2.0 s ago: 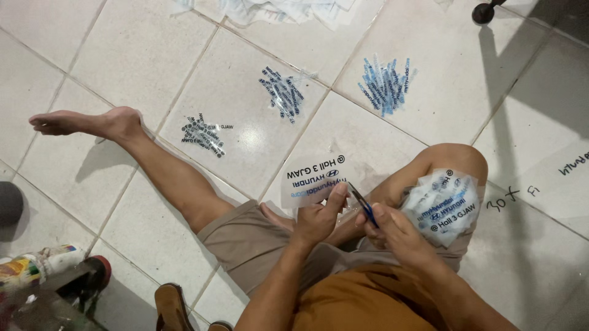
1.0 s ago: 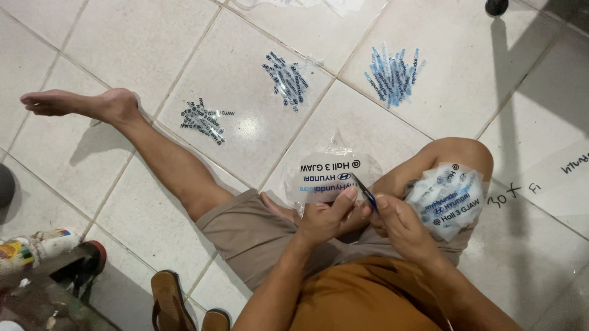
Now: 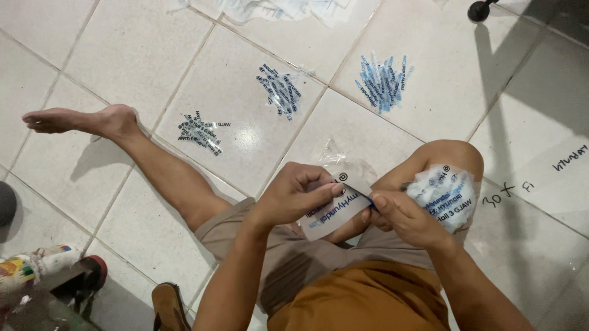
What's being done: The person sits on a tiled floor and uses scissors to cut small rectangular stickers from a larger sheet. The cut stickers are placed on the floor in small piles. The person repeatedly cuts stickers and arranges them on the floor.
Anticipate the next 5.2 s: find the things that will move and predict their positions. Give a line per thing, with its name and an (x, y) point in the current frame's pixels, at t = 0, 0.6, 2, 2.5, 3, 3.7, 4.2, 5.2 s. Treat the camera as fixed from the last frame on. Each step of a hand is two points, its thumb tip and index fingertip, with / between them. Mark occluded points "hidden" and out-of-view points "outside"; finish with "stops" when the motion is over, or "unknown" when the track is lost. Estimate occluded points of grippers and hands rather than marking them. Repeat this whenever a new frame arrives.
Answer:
blue-handled thread snips: (364, 196) (356, 187) (336, 203) (357, 175) (346, 202) (337, 216) (337, 218) (336, 192)
translucent Hyundai sticker sheet: (331, 204) (347, 212) (317, 219) (317, 195) (305, 209) (305, 234) (302, 241) (313, 217)
left hand: (340, 190)/(338, 198) (350, 191)/(348, 202) (319, 207)/(319, 212) (283, 189)/(302, 189) (313, 198)/(317, 202) (316, 224)/(310, 236) (318, 231)/(302, 248) (325, 208)/(323, 214)
right hand: (376, 189)/(371, 222) (373, 201)/(355, 216) (344, 200)/(347, 226) (342, 183)/(345, 189) (357, 197)/(339, 215) (346, 208)/(352, 239) (348, 212)/(352, 240) (348, 190)/(344, 213)

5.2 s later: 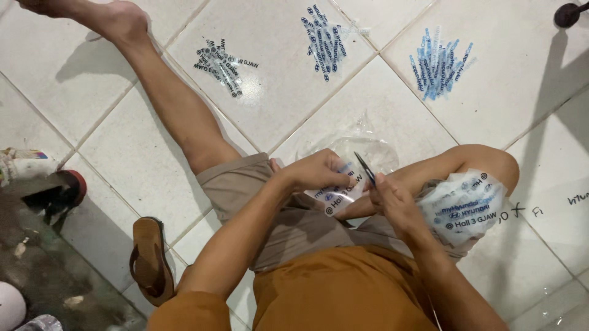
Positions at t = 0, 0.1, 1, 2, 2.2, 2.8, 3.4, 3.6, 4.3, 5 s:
blue-handled thread snips: (366, 170) (372, 175) (359, 200) (359, 196) (358, 195) (359, 188) (364, 174) (383, 159) (370, 196) (365, 200)
translucent Hyundai sticker sheet: (338, 190) (342, 185) (332, 168) (339, 179) (338, 180) (342, 186) (345, 208) (348, 185) (322, 178) (331, 184)
left hand: (353, 185)/(348, 190) (357, 178)/(351, 184) (351, 180)/(344, 183) (355, 192)/(351, 197) (357, 192)/(352, 197) (362, 197)/(357, 195) (358, 227)/(354, 222) (344, 203)/(345, 204) (349, 183)/(348, 197) (350, 197)/(350, 204)
right hand: (381, 171)/(368, 194) (389, 172)/(366, 191) (372, 203)/(351, 217) (371, 200)/(354, 218) (370, 200)/(353, 217) (368, 188)/(356, 212) (350, 186)/(354, 189) (364, 165)/(372, 176) (387, 195)/(363, 213) (379, 200)/(365, 222)

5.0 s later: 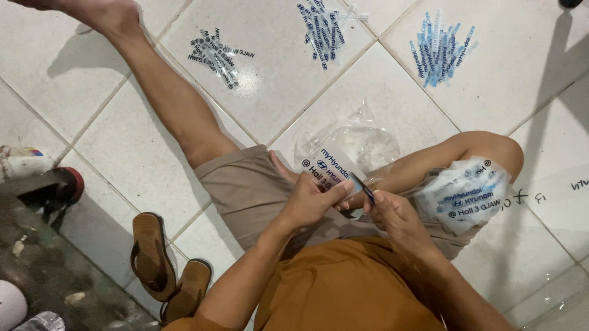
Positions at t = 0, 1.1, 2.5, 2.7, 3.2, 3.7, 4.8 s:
translucent Hyundai sticker sheet: (329, 173) (341, 191) (332, 163) (331, 163) (329, 165) (338, 174) (340, 178)
left hand: (349, 185)/(350, 193) (360, 208)/(358, 211) (340, 180)/(333, 189) (339, 181)/(334, 190) (340, 183)/(336, 192) (350, 192)/(342, 200) (353, 197)/(352, 201)
right hand: (379, 188)/(365, 211) (358, 179)/(343, 208) (376, 192)/(365, 215) (374, 194)/(364, 217) (372, 193)/(363, 218) (376, 192)/(365, 216) (374, 197)/(369, 225)

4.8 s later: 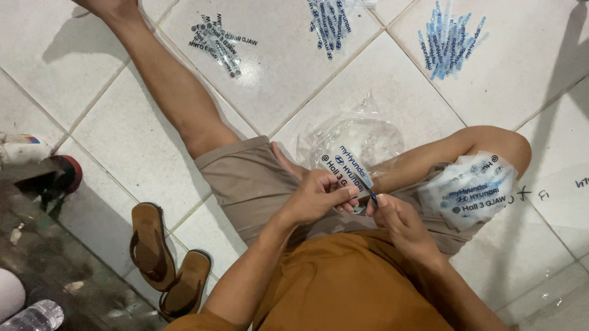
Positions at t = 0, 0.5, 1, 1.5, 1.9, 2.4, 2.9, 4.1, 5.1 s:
blue-handled thread snips: (368, 191) (367, 188) (373, 176) (389, 148) (445, 78) (475, 32) (456, 66) (395, 123) (390, 115)
translucent Hyundai sticker sheet: (345, 171) (350, 175) (358, 171) (380, 145) (442, 79) (465, 31) (431, 53) (382, 79) (382, 93)
left hand: (357, 190)/(356, 194) (362, 198)/(361, 203) (371, 195)/(369, 199) (393, 172)/(385, 178) (450, 105)/(437, 111) (462, 56)/(452, 62) (428, 79)/(423, 83) (387, 107)/(386, 111) (383, 109)/(379, 112)
right hand: (379, 190)/(373, 219) (382, 188)/(370, 213) (381, 180)/(371, 207) (402, 154)/(384, 184) (459, 83)/(441, 109) (485, 40)/(462, 60) (446, 70)/(439, 87) (412, 129)/(384, 147) (408, 118)/(383, 143)

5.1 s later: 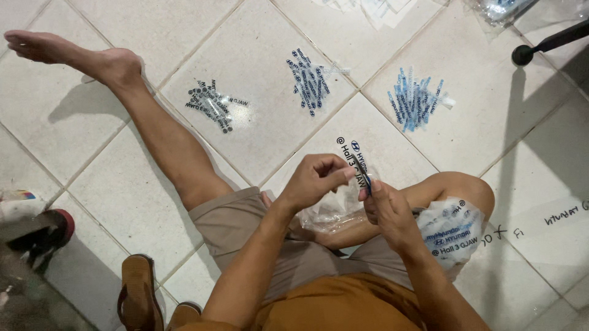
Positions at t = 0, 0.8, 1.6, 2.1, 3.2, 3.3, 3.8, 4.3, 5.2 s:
blue-handled thread snips: (363, 175) (343, 148) (306, 80) (380, 100) (554, 237) (552, 241) (509, 239) (502, 241) (435, 221)
translucent Hyundai sticker sheet: (352, 160) (336, 146) (305, 93) (214, 112) hidden hidden hidden hidden hidden
translucent Hyundai sticker sheet: (451, 239) (451, 239) hidden hidden (457, 238) (458, 238) (461, 238) (457, 242) (394, 228)
left hand: (354, 173)/(352, 175) (336, 147)/(335, 154) (307, 85)/(306, 90) (215, 105)/(205, 103) (446, 255)/(440, 221) (446, 249)/(441, 224) (449, 248)/(449, 223) (444, 246)/(449, 226) (399, 243)/(396, 243)
right hand: (378, 178)/(359, 199) (356, 152)/(339, 172) (312, 79)/(307, 100) (387, 97)/(372, 116) (540, 242)/(522, 242) (542, 244)/(520, 243) (482, 234)/(492, 229) (478, 237)/(484, 235) (411, 233)/(414, 232)

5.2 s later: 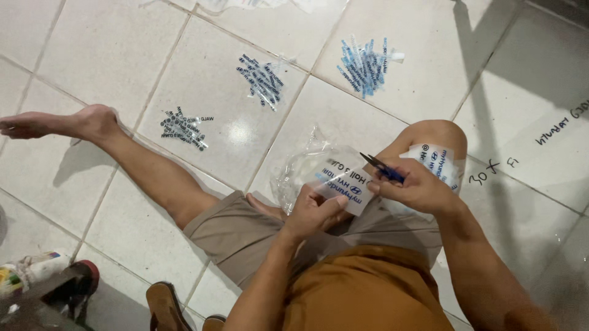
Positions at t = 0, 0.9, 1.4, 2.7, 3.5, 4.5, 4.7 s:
blue-handled thread snips: (383, 168) (343, 186) (344, 186) (321, 184) (321, 188) (331, 197) (326, 206)
translucent Hyundai sticker sheet: (346, 187) (303, 172) (304, 173) (289, 191) (291, 195) (293, 218) (291, 226)
left hand: (355, 199)/(352, 200) (328, 178)/(330, 182) (323, 178)/(329, 182) (312, 189)/(320, 198) (309, 196)/(312, 200) (299, 208)/(300, 214) (306, 216)/(305, 227)
right hand: (365, 186)/(367, 185) (354, 186)/(337, 205) (354, 187)/(338, 208) (331, 187)/(319, 206) (328, 185)/(321, 204) (344, 192)/(341, 217) (336, 199)/(337, 225)

